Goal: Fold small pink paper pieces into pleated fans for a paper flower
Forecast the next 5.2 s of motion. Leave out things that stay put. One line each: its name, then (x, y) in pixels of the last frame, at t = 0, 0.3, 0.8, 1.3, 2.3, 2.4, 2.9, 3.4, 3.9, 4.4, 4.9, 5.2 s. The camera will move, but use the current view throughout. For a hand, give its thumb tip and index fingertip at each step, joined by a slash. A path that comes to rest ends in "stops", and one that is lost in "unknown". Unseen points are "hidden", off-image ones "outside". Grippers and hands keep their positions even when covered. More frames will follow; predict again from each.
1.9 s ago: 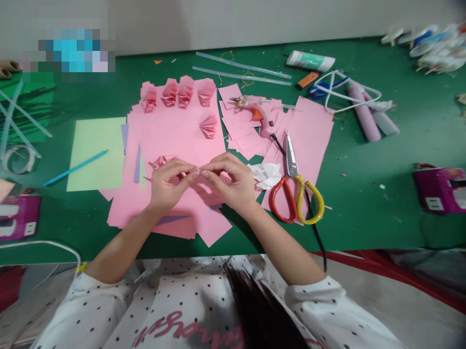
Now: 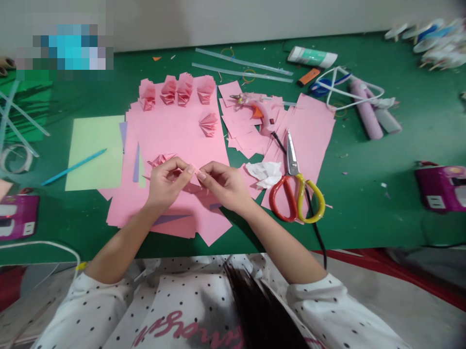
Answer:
left hand: (197, 167)/(189, 178) (200, 177)/(192, 180) (200, 170)/(192, 176) (198, 169)/(194, 172) (201, 169)/(191, 175) (201, 170)/(190, 176) (203, 175)/(192, 180) (202, 173)/(192, 177) (205, 175)/(194, 178) (209, 179)/(198, 180) (202, 175)/(200, 176) (201, 175)/(200, 175)
right hand: (196, 174)/(200, 182) (193, 178)/(202, 185) (195, 175)/(202, 179) (206, 165)/(201, 167) (197, 176)/(201, 169) (198, 174)/(200, 170) (198, 176)/(203, 173) (196, 175)/(201, 172) (196, 178)/(202, 173) (196, 177)/(204, 174) (207, 169)/(205, 174) (203, 166)/(204, 174)

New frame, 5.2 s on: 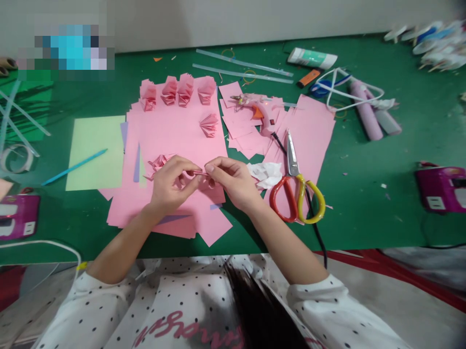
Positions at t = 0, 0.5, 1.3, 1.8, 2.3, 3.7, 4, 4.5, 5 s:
small folded pink paper piece: (202, 173) (199, 169) (200, 168) (200, 171) (201, 172) (199, 184) (201, 183) (202, 179) (200, 175)
left hand: (202, 176)/(201, 175) (202, 171)/(196, 169) (204, 173)/(198, 171) (202, 173)/(200, 174) (202, 174)/(201, 172) (200, 193)/(195, 197) (206, 187)/(199, 193) (207, 182)/(199, 189) (207, 177)/(198, 184)
right hand: (203, 166)/(205, 174) (200, 171)/(196, 166) (203, 173)/(195, 171) (204, 173)/(199, 170) (203, 174)/(201, 175) (197, 187)/(211, 198) (200, 178)/(213, 196) (202, 171)/(213, 187) (201, 170)/(209, 183)

